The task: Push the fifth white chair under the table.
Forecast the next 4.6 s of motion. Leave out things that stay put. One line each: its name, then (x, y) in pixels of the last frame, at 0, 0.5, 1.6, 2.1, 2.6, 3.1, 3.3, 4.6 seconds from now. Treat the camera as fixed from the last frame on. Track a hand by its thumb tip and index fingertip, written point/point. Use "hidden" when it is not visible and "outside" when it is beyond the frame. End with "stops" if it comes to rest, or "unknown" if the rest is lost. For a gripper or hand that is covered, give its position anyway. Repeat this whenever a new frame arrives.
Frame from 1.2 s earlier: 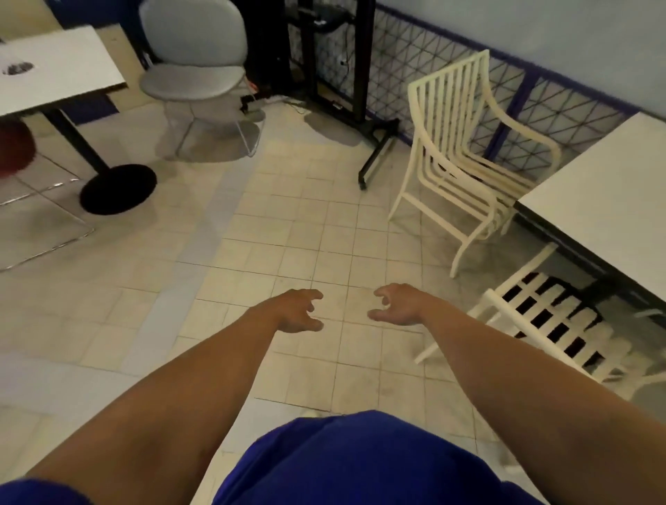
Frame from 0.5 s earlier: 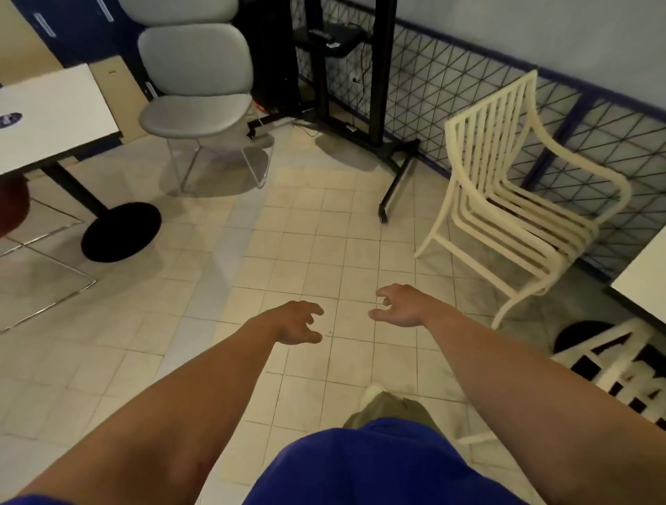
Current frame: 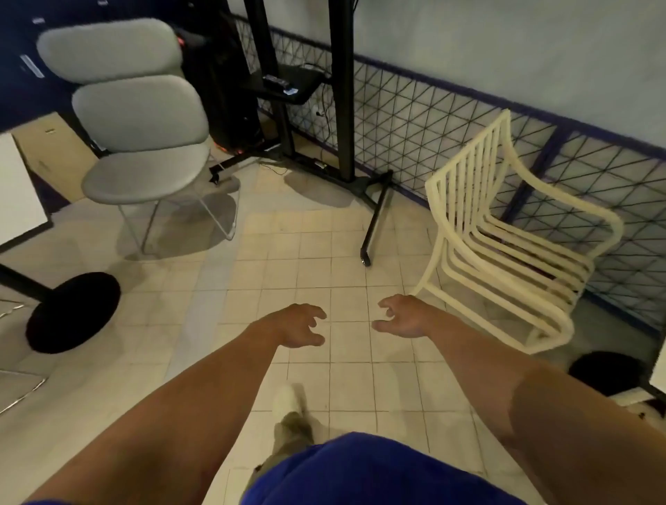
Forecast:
white slatted armchair: (499, 245) (499, 245) (499, 245) (486, 247) (493, 251) (510, 260) (515, 260) (546, 268)
left hand: (324, 341)/(324, 316) (318, 214)/(327, 203) (464, 128)/(484, 130) (479, 133)/(492, 154) (485, 136)/(486, 160) (507, 145)/(511, 167) (513, 144)/(519, 168) (554, 145)/(559, 164)
right hand: (370, 324)/(382, 302) (350, 219)/(369, 215) (464, 140)/(482, 151) (446, 168)/(472, 169) (448, 169)/(474, 168) (474, 180)/(500, 177) (480, 180)/(507, 177) (518, 187)/(543, 186)

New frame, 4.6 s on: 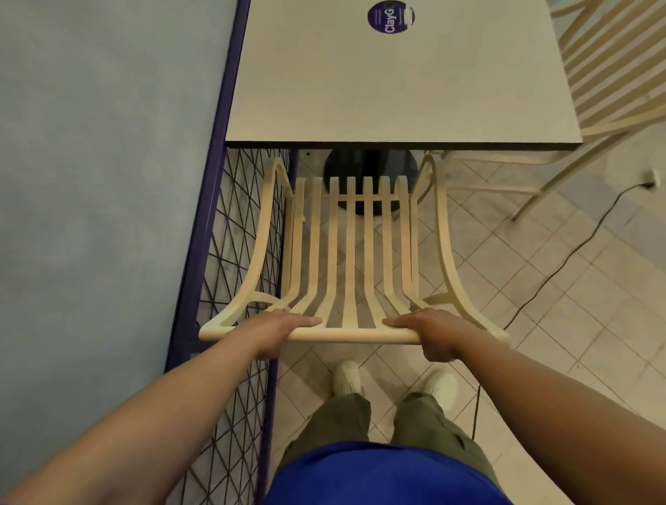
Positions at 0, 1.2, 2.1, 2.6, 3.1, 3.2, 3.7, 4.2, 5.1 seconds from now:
white slatted armchair: (351, 266) (350, 245) (353, 244) (352, 250) (353, 244) stops
left hand: (277, 341)/(323, 314) (276, 309)/(320, 289) (265, 309)/(315, 288) (261, 318)/(313, 295) (264, 308)/(313, 285) (264, 309)/(312, 287) (265, 312)/(315, 290) (289, 328)/(314, 294) (279, 307)/(321, 285)
right hand: (420, 344)/(383, 314) (414, 316)/(379, 289) (428, 319)/(387, 290) (426, 327)/(387, 298) (427, 317)/(386, 288) (427, 318)/(387, 289) (420, 320)/(382, 293) (411, 330)/(389, 294) (424, 318)/(384, 289)

